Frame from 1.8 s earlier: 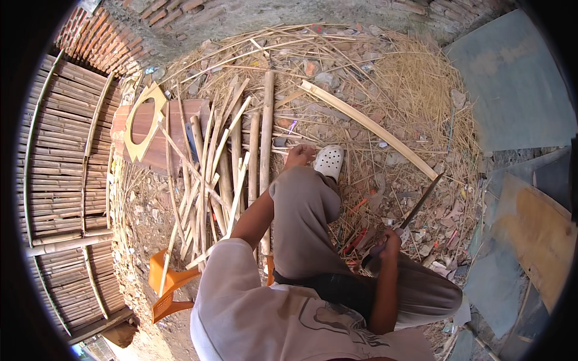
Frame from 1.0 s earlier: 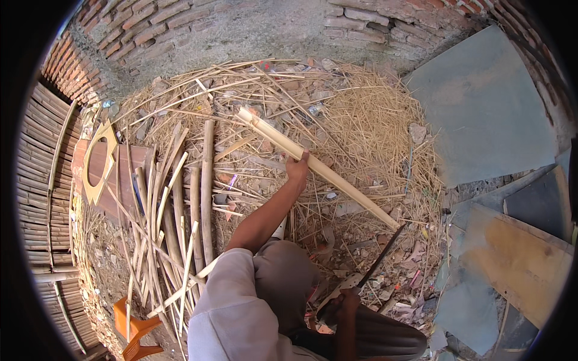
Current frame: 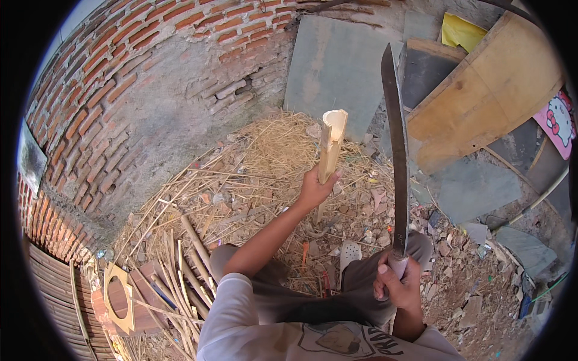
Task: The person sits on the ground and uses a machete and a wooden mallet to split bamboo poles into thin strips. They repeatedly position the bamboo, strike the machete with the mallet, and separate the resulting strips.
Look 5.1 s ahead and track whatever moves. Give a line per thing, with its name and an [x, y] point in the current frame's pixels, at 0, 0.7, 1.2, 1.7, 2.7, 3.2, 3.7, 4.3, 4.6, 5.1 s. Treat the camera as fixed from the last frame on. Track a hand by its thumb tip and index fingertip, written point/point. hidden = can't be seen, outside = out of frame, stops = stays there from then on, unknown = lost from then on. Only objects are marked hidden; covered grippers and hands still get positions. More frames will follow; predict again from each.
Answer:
machete with pinkish handle: [400, 180] [395, 153] [361, 182] [378, 158] [360, 169] [345, 177] [352, 161] [405, 136] [351, 167] [344, 174]
left hand: [339, 174]/[335, 173] [333, 169]/[328, 167] [336, 170]/[330, 169] [331, 170]/[326, 168] [328, 172]/[322, 171] [334, 173]/[327, 173] [334, 174]/[328, 174] [333, 175]/[327, 173] [335, 178]/[329, 176] [328, 185]/[315, 173]
right hand: [379, 265]/[381, 265] [365, 270]/[371, 269] [359, 264]/[368, 269] [358, 266]/[368, 266] [350, 265]/[357, 263] [346, 252]/[348, 251] [347, 253]/[349, 247] [358, 253]/[366, 253] [348, 248]/[353, 249] [337, 251]/[344, 251]

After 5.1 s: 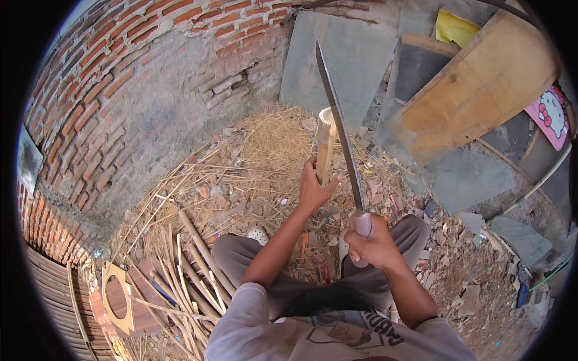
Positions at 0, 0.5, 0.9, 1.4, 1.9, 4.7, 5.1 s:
pale half-round bamboo pole: [324, 158] [302, 152] [305, 150] [322, 148] [305, 151] [299, 147] [303, 146]
machete with pinkish handle: [348, 158] [283, 149] [271, 143] [278, 133] [259, 135] [275, 138] [283, 154]
long round wooden striking stick: hidden hidden [401, 299] [395, 317] [417, 169] hidden [345, 143]
left hand: [330, 172]/[317, 161] [306, 226]/[293, 202] [274, 214]/[273, 206] [261, 190]/[262, 188] [245, 184]/[249, 186] [254, 178]/[254, 178] [264, 188]/[259, 190]
right hand: [343, 233]/[349, 233] [308, 192]/[299, 200] [422, 225]/[424, 228] [386, 296]/[395, 294] [426, 206]/[429, 195] unknown

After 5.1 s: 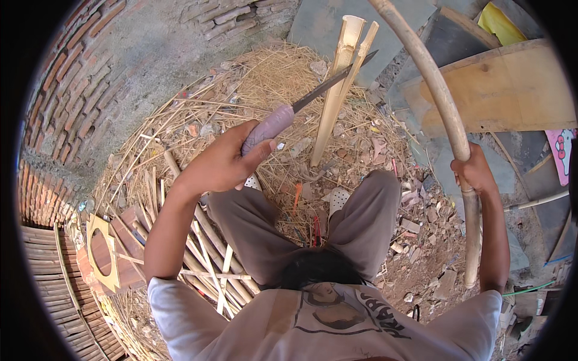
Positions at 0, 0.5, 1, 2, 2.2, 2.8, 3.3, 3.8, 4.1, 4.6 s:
pale half-round bamboo pole: [333, 95] [328, 88] [320, 89] [332, 83] [329, 83] [330, 84] [330, 88] [323, 88] [310, 92] [321, 93]
machete with pinkish handle: [305, 100] [303, 108] [298, 103] [309, 131] [307, 136] [309, 143] [307, 152] [308, 150] [305, 158] [304, 167]
long round wooden striking stick: [455, 131] [410, 170] [489, 131] [401, 158] [506, 124] [449, 126] [379, 184] [374, 172] [391, 167] [362, 199]
left hand: [275, 144]/[265, 143] [277, 145]/[270, 144] [276, 144]/[269, 145] [292, 167]/[283, 161] [293, 171]/[284, 167] [289, 180]/[282, 171] [288, 182]/[281, 174] [286, 184]/[281, 178] [280, 191]/[279, 186] [280, 191]/[278, 184]
right hand: [456, 162]/[457, 154] [418, 199]/[422, 191] [460, 147]/[461, 147] [407, 189]/[407, 181] [477, 148]/[480, 144] [443, 157]/[444, 152] [379, 195]/[382, 187] [375, 186]/[378, 184] [389, 185]/[390, 182] [360, 210]/[367, 209]

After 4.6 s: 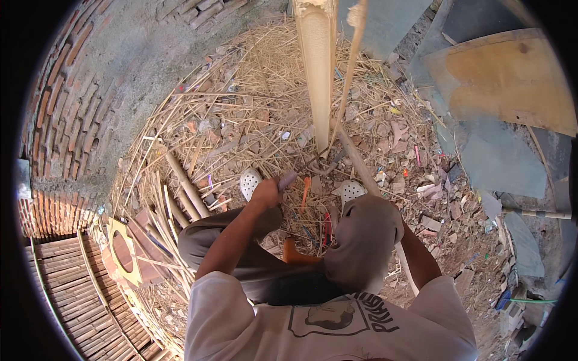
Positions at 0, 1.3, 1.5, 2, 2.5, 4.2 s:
pale half-round bamboo pole: [319, 77] [276, 77] [266, 85] [247, 78] [324, 67] [275, 74]
machete with pinkish handle: [307, 165] [302, 167] [303, 170] [312, 162] [332, 156] [333, 154]
long round wooden striking stick: [377, 194] [366, 191] [394, 176] [407, 175] [407, 183] [444, 153]
left hand: [281, 194]/[279, 186] [280, 191]/[280, 184] [278, 196]/[279, 188] [283, 195]/[282, 188] [306, 180]/[305, 174] [304, 177]/[303, 170]
right hand: [374, 207]/[382, 204] [376, 205]/[382, 201] [393, 194]/[397, 189] [392, 204]/[397, 202] [398, 209]/[402, 206] [418, 179]/[421, 178]

